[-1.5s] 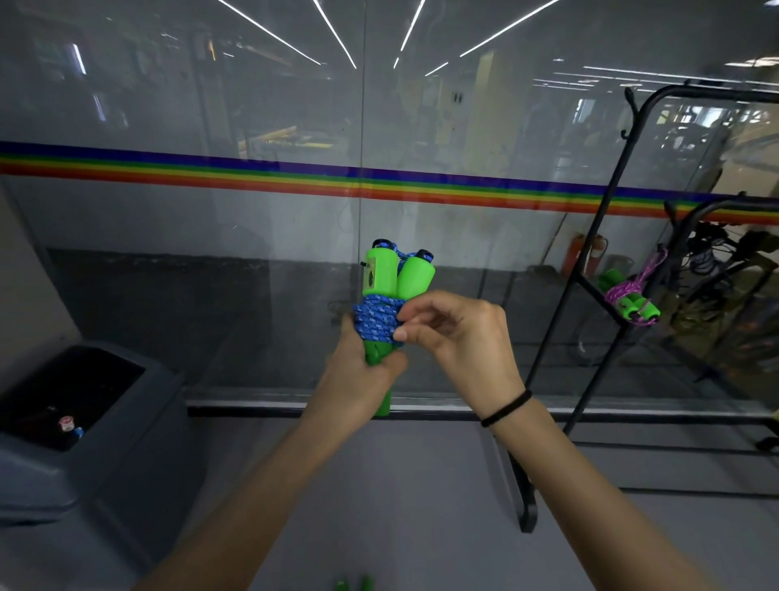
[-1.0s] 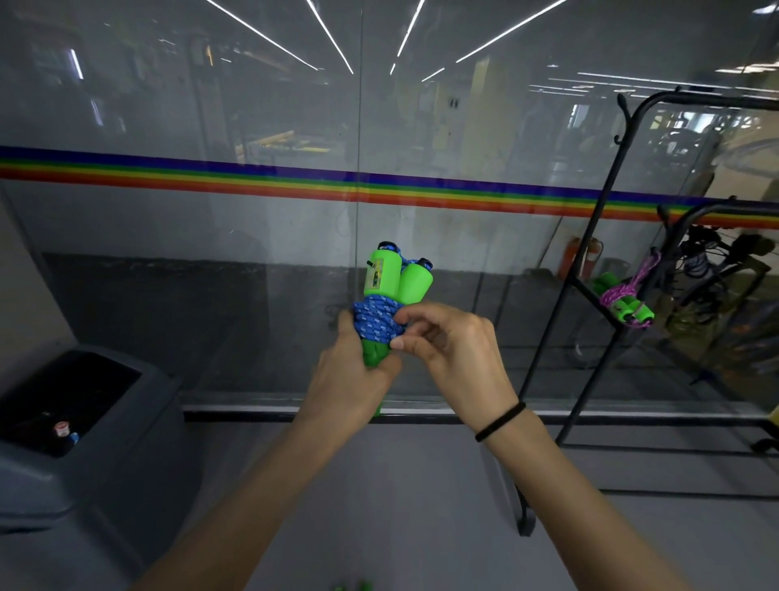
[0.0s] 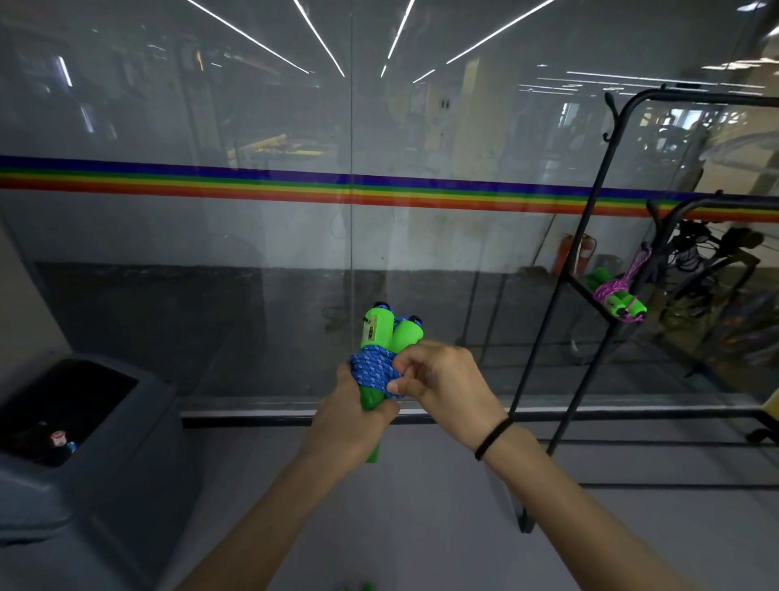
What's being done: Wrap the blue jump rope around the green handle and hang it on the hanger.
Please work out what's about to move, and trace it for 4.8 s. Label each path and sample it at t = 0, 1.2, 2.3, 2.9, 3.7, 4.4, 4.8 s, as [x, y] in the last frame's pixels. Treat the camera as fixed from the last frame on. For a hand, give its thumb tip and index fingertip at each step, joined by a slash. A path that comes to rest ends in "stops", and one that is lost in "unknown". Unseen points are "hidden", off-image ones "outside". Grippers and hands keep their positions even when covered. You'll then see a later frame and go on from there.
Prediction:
blue jump rope with green handles: [377, 363] [376, 369] [342, 357] [418, 371] [501, 367] [640, 307] [626, 261]
left hand: [393, 397]/[370, 363] [395, 401]/[393, 396] [351, 394]/[360, 392] [433, 377]/[445, 393] [512, 323]/[516, 317] [635, 272]/[638, 266] [624, 233]/[629, 230]
right hand: [387, 388]/[398, 379] [405, 374]/[404, 366] [441, 345]/[454, 367] [463, 337]/[453, 353] [517, 315]/[512, 324] [642, 262]/[649, 257] [643, 241]/[647, 234]

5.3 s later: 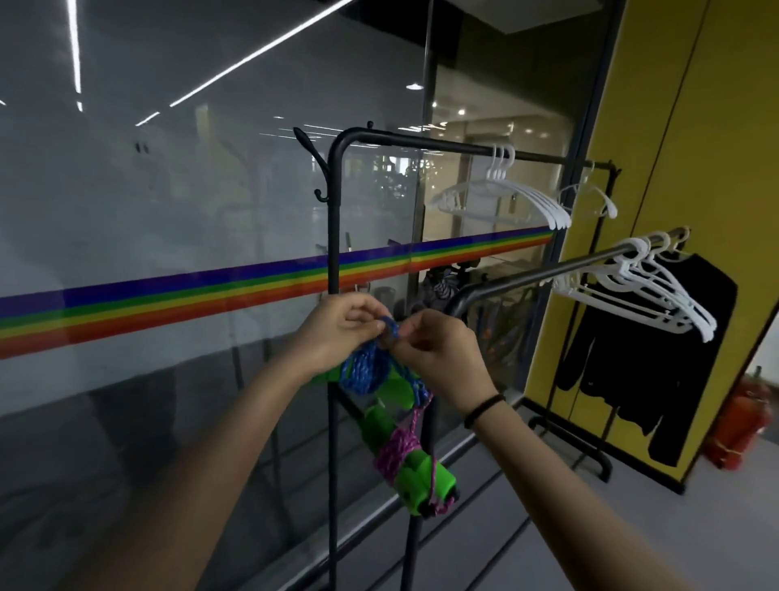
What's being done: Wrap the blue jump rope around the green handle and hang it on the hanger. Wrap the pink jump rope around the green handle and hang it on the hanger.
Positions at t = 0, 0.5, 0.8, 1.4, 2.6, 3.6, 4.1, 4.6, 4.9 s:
blue jump rope with green handles: [370, 370] [401, 382] [404, 388] [411, 396] stops
left hand: [385, 324]/[393, 318] [406, 337]/[416, 334] [412, 348]/[419, 341] [380, 473]/[388, 459] unknown
right hand: [389, 341]/[399, 340] [433, 331]/[438, 339] [435, 339]/[443, 342] [443, 452]/[444, 463] unknown

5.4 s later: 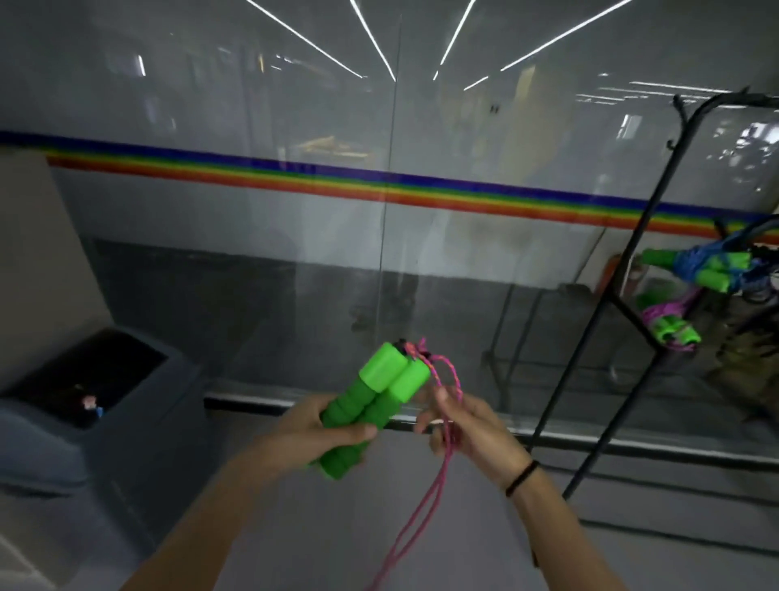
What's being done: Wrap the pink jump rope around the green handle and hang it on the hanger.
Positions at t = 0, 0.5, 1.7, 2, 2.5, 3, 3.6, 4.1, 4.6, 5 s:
pink jump rope with green handles: [375, 402] [425, 375] [426, 428] [433, 376] [419, 378] [441, 373] [411, 362] [432, 337] [412, 364] [437, 420]
left hand: [374, 440]/[371, 430] [429, 428]/[429, 395] [382, 437]/[386, 414] [408, 418]/[417, 395] [400, 411]/[411, 359] [419, 421]/[431, 373] [392, 398]/[387, 364] [416, 389]/[423, 354] [392, 400]/[396, 356] [403, 451]/[433, 417]
right hand: [432, 397]/[417, 404] [448, 422]/[434, 408] [437, 391]/[442, 388] [446, 381]/[455, 395] [416, 419]/[414, 411] [461, 378]/[461, 366] [417, 399]/[424, 398] [439, 349]/[453, 366] [436, 394]/[447, 401] [449, 379]/[458, 377]

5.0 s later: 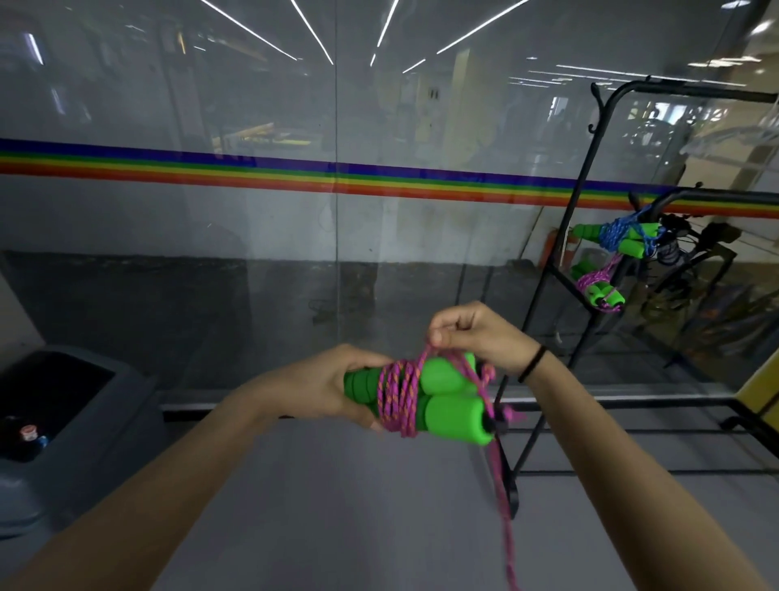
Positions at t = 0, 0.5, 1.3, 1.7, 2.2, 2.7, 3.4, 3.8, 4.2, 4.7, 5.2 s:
pink jump rope with green handles: [411, 397] [372, 320] [407, 353] [366, 322] [386, 360] [430, 410] [373, 322] [391, 320] [409, 310] [408, 339] [398, 348]
left hand: [382, 430]/[407, 395] [378, 358]/[355, 336] [399, 420]/[402, 374] [368, 358]/[360, 348] [370, 392]/[360, 362] [411, 464]/[419, 433] [389, 338]/[395, 343] [417, 346]/[414, 337] [440, 332]/[446, 320] [426, 362]/[441, 356] [419, 366]/[430, 360]
right hand: [419, 358]/[427, 356] [397, 368]/[407, 399] [412, 334]/[429, 345] [415, 362]/[428, 394] [414, 367]/[413, 361] [401, 346]/[416, 363] [417, 324]/[426, 348] [444, 321]/[455, 337] [442, 324]/[441, 308] [432, 344]/[435, 343] [420, 353]/[418, 341]

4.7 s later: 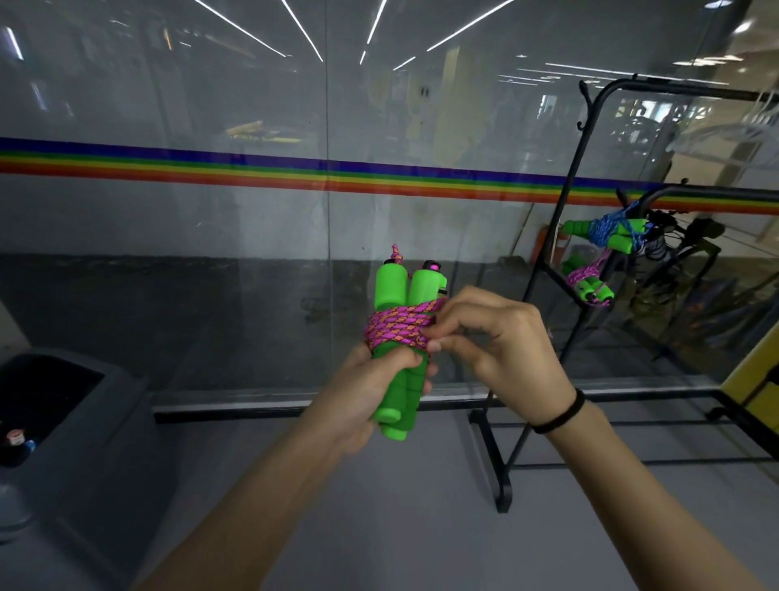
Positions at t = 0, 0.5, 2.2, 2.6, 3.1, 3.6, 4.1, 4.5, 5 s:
pink jump rope with green handles: [403, 334] [393, 344] [367, 372] [340, 391] [315, 408] [297, 365] [304, 349] [313, 339] [333, 349]
left hand: [421, 357]/[436, 350] [414, 361]/[425, 355] [390, 401]/[392, 404] unknown
right hand: [427, 338]/[430, 338] [415, 348]/[413, 336] [387, 368]/[385, 356] unknown

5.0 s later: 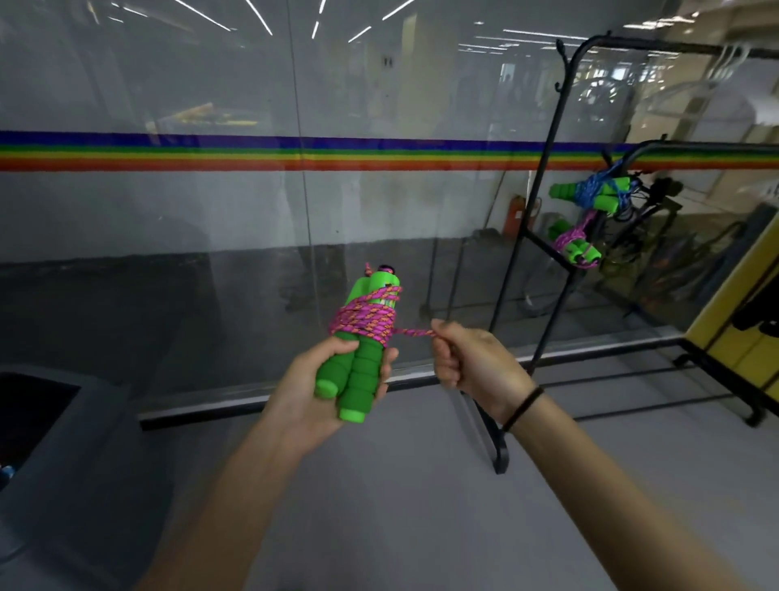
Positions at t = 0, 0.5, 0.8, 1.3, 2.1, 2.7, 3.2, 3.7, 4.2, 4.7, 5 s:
pink jump rope with green handles: [364, 329] [433, 314] [485, 276] [502, 241] [502, 152] [545, 122] [544, 136] [540, 136] [540, 136] hidden hidden
left hand: [361, 348]/[388, 344] [460, 314]/[452, 316] [498, 262]/[504, 274] [498, 219]/[493, 228] [507, 117]/[504, 113] [552, 86]/[552, 86] [532, 119]/[532, 115] [472, 163]/[473, 168] [390, 246]/[398, 251] [270, 439]/[288, 436] outside/[164, 586]
right hand: [430, 322]/[448, 354] [458, 264]/[471, 291] [516, 208]/[523, 223] [509, 177]/[515, 182] [513, 115]/[516, 110] [565, 80]/[564, 80] [557, 92]/[559, 94] [490, 148]/[491, 152] [425, 239]/[428, 243] [347, 394]/[351, 401] [248, 502]/[250, 514]

